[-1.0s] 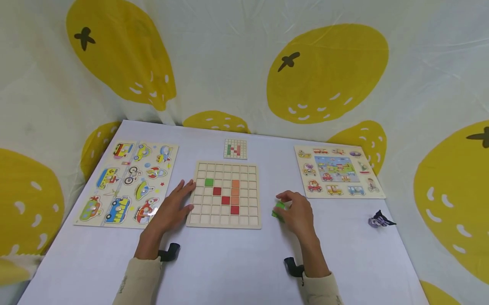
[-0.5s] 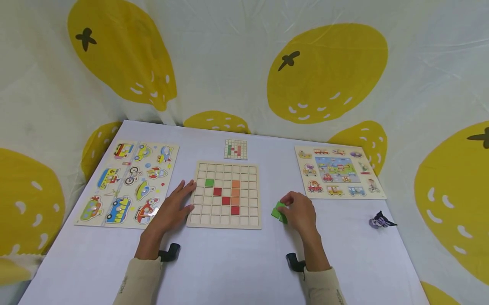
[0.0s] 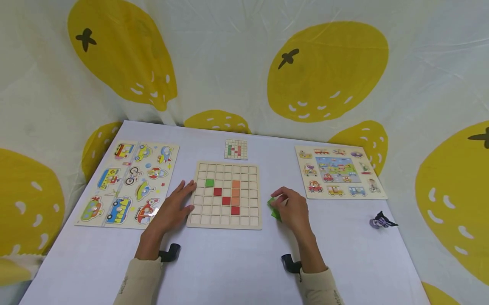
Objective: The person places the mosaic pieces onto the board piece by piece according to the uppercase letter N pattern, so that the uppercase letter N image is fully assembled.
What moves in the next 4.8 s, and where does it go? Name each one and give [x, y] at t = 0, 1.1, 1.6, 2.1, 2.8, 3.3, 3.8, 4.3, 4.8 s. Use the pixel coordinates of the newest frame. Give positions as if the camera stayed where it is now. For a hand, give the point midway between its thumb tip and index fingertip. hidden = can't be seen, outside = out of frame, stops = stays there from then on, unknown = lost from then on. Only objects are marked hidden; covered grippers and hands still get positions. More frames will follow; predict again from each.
green square mosaic tile: [272, 202] [223, 194] [211, 191] stops
green square mosaic tile: [275, 213] [275, 213] [275, 213] [275, 213] [275, 213] [276, 213] [277, 212] [271, 211] [251, 210]
right hand: [277, 200] [230, 193] [216, 190] [214, 190] [238, 194] [272, 207] [280, 214] [276, 212] [257, 208]

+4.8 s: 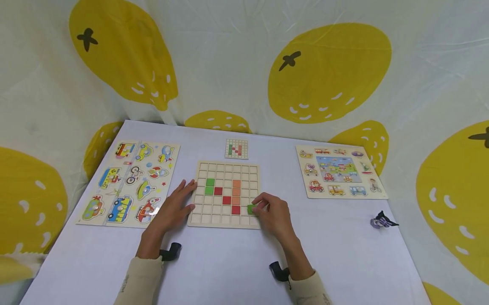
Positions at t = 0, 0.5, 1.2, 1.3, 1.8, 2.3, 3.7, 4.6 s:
green square mosaic tile: [251, 209] [227, 205] [208, 199] stops
green square mosaic tile: [284, 219] [284, 219] [284, 219] [284, 219] [284, 219] [284, 219] [282, 218] [243, 215]
right hand: [258, 207] [234, 205] [215, 198] [213, 198] [213, 199] [240, 201] [287, 220] [249, 214]

